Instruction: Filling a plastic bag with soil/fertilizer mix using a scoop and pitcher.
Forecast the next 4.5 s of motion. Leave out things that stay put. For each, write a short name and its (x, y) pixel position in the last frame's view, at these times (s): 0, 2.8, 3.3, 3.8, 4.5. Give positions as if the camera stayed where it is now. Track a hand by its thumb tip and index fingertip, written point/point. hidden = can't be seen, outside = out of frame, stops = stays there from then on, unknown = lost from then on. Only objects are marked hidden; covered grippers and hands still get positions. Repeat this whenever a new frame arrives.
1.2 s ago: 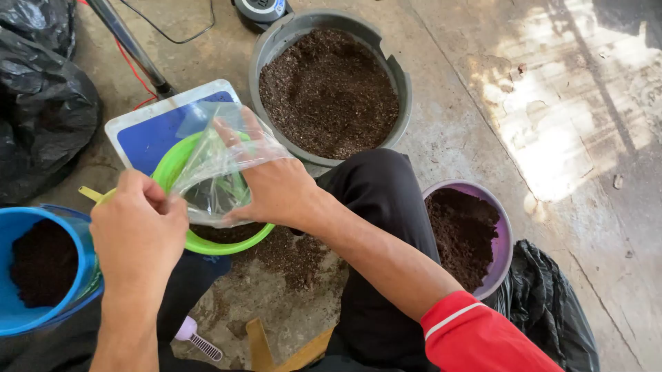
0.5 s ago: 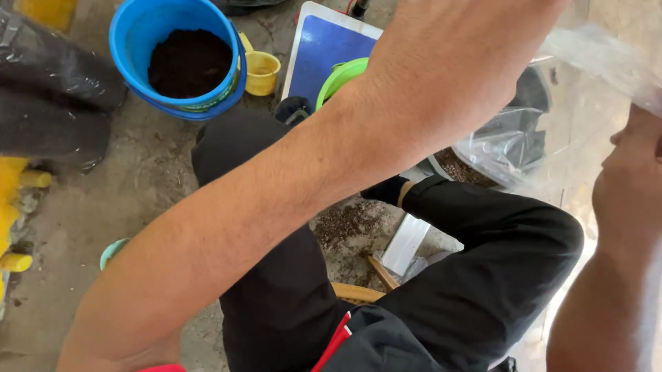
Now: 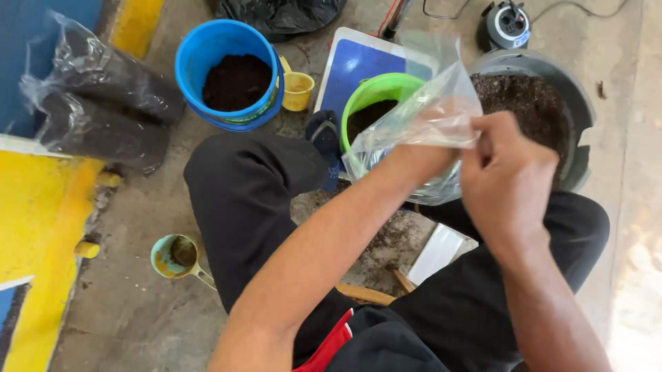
clear plastic bag: (414, 129) (559, 165) (572, 194) (580, 213) (582, 196)
large stained green-yellow scoop: (177, 257) (187, 81) (452, 117) (400, 135) (412, 148)
left hand: (485, 133)/(484, 127) (164, 169)/(185, 171) (399, 135)/(399, 128) (382, 165)/(379, 165) (393, 165)/(380, 173)
right hand: (470, 134)/(477, 131) (632, 191)/(645, 156) unknown

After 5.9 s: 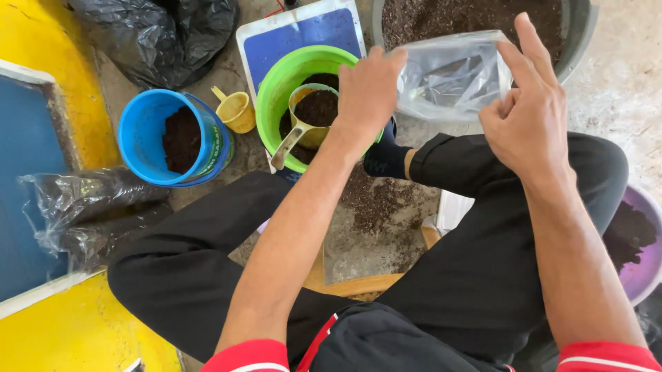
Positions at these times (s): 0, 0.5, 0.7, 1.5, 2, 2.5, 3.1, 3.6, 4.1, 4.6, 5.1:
clear plastic bag: (451, 77) (453, 80) (443, 83) (443, 88) (448, 78) (460, 76) (447, 69) (380, 69) (362, 98) (273, 114) (234, 135)
left hand: (388, 80)/(400, 55) (397, 91)/(402, 55) (387, 80)/(390, 72) (390, 98)/(395, 66) (385, 96)/(382, 62) (397, 98)/(401, 51) (367, 86)/(377, 37) unknown
right hand: (500, 102)/(501, 39) (486, 122)/(509, 40) (489, 119)/(506, 43) (481, 130)/(505, 44) (507, 105)/(515, 63) (507, 115)/(527, 47) (501, 100)/(528, 12) (428, 87)/(431, 14) (394, 122)/(396, 46) (355, 94)/(337, 71) (305, 125)/(235, 75)

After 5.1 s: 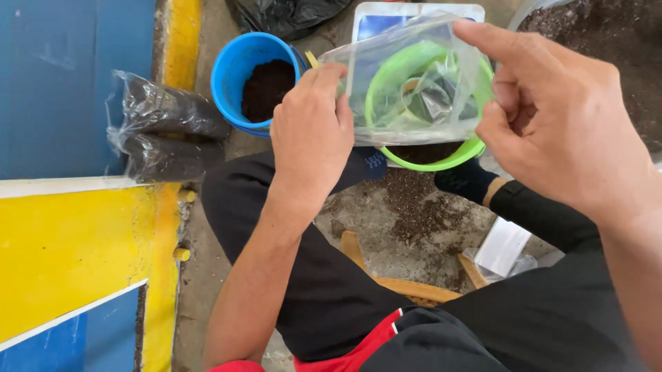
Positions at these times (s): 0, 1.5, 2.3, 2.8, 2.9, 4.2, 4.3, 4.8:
clear plastic bag: (405, 83) (418, 44) (464, 78) (488, 61) (490, 58) (426, 68) (425, 68) (421, 72)
large stained green-yellow scoop: (426, 101) (481, 92) outside outside outside (555, 20) (554, 18) (547, 18)
left hand: (342, 94)/(339, 69) (353, 3)/(337, 24) (428, 106)/(420, 66) (456, 118)/(442, 65) (462, 113)/(446, 62) (476, 108)/(436, 52) (478, 106)/(436, 51) (480, 104)/(432, 51)
right hand: (493, 102)/(474, 21) (478, 125)/(471, 140) outside/(642, 180) outside outside (588, 103)/(623, 87) (587, 101)/(622, 86) (566, 101)/(611, 84)

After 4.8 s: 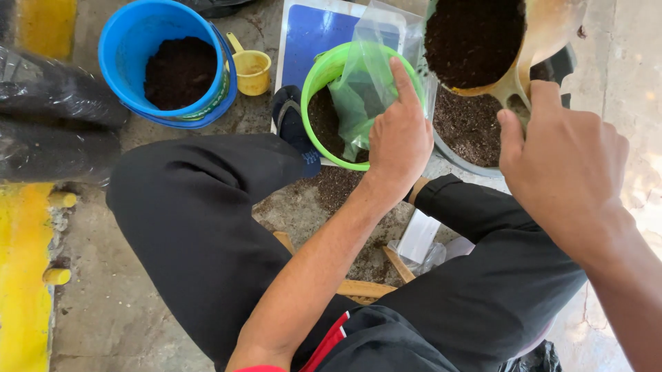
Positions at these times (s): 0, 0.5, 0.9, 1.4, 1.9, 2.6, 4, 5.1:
clear plastic bag: (374, 81) (368, 86) (367, 89) (360, 85) (361, 88) (363, 89) (366, 82) (388, 91)
large stained green-yellow scoop: (499, 43) (468, 53) (465, 56) (449, 54) (452, 54) (450, 43) (484, 23) (450, 38)
left hand: (424, 118)/(387, 62) (426, 116)/(383, 65) (427, 119)/(381, 68) (424, 114)/(377, 69) (425, 115)/(374, 69) (417, 109)/(363, 69) (415, 115)/(386, 67) (354, 70)/(344, 76)
right hand: (505, 117)/(535, 107) (471, 132)/(497, 129) (464, 136)/(489, 129) (453, 139)/(474, 119) (461, 140)/(476, 115) (474, 136)/(480, 91) (468, 64)/(487, 68) (419, 84)/(441, 73)

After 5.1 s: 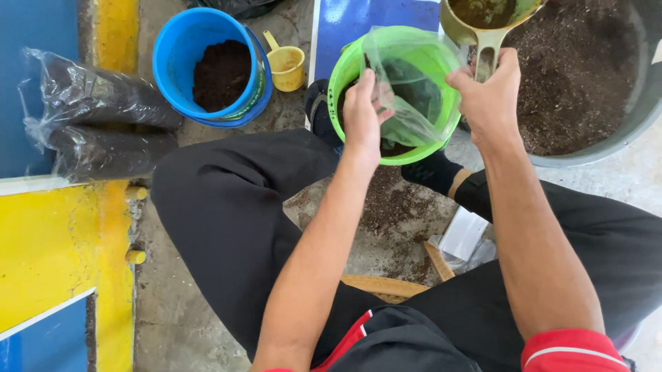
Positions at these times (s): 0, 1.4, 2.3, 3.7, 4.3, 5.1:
clear plastic bag: (412, 88) (422, 96) (419, 100) (425, 98) (431, 109) (430, 114)
large stained green-yellow scoop: (488, 17) (498, 24) (488, 36) (508, 38) (525, 39) (543, 46)
left hand: (368, 71)/(362, 76) (368, 50)/(359, 45) (348, 74)/(343, 55) (339, 46)/(339, 43) (378, 84)/(376, 80) (403, 62)/(389, 64)
right hand: (450, 76)/(479, 60) (501, 70)/(524, 76) (500, 71)/(518, 75) (519, 62)/(524, 64) (525, 80)/(530, 89) (535, 93)/(532, 107)

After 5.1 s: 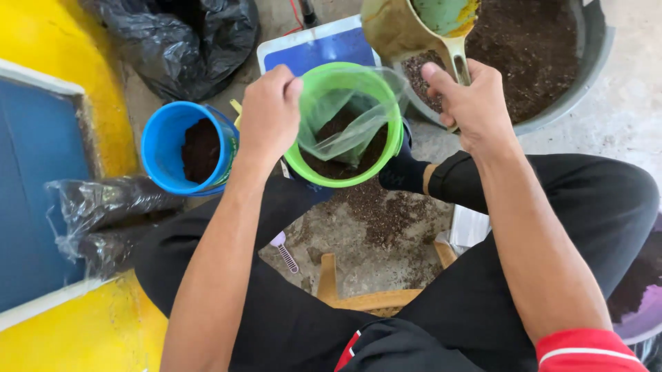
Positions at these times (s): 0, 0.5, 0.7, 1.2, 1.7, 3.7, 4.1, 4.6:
clear plastic bag: (350, 119) (341, 131) (337, 133) (347, 117) (341, 128) (343, 117) (357, 143) (352, 143)
large stained green-yellow scoop: (419, 28) (473, 61) (473, 61) (473, 61) (473, 61) (473, 61) (503, 47) (509, 42)
left hand: (306, 87)/(297, 93) (305, 124)/(287, 118) (306, 120)/(293, 119) (292, 107)/(297, 109) (282, 111)/(285, 129) (320, 116)/(281, 102) (313, 138)/(302, 145) (305, 131)/(295, 141)
right hand: (428, 69)/(435, 81) (429, 92)/(485, 65) (348, 104)/(403, 57) (412, 100)/(402, 98) (395, 91)/(405, 107) (574, 39)/(581, 41) (484, 100)/(506, 111) (499, 75)/(496, 78)

